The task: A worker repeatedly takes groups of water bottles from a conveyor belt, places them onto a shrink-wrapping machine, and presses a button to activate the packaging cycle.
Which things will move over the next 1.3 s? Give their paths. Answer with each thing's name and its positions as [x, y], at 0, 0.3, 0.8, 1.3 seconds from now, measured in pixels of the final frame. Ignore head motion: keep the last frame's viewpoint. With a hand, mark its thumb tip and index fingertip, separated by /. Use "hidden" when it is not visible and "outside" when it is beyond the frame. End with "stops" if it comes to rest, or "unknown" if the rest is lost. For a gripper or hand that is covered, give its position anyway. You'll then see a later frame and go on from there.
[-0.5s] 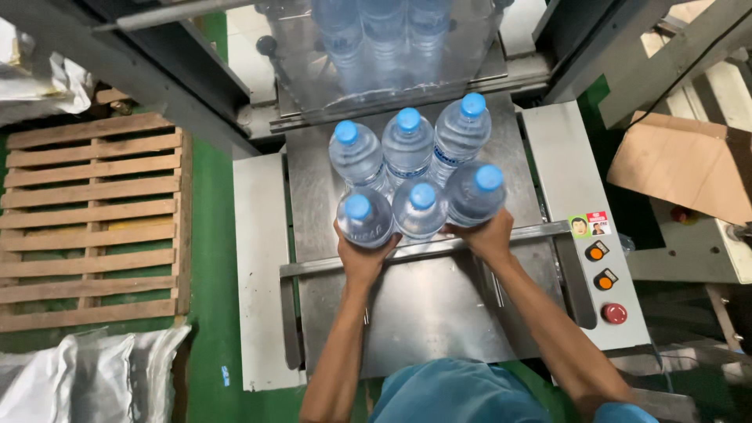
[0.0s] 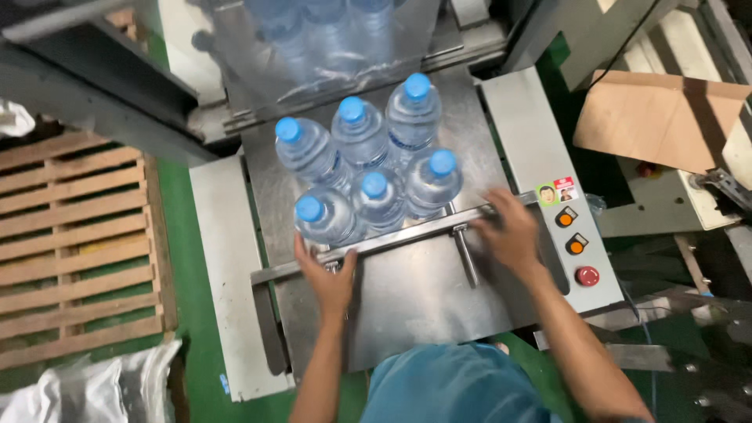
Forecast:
left hand: [356, 257]/[300, 239] [410, 327]/[414, 310] [509, 315]/[508, 292] outside
right hand: [470, 226]/[486, 202] [569, 281]/[581, 253] [571, 287]/[586, 268] outside

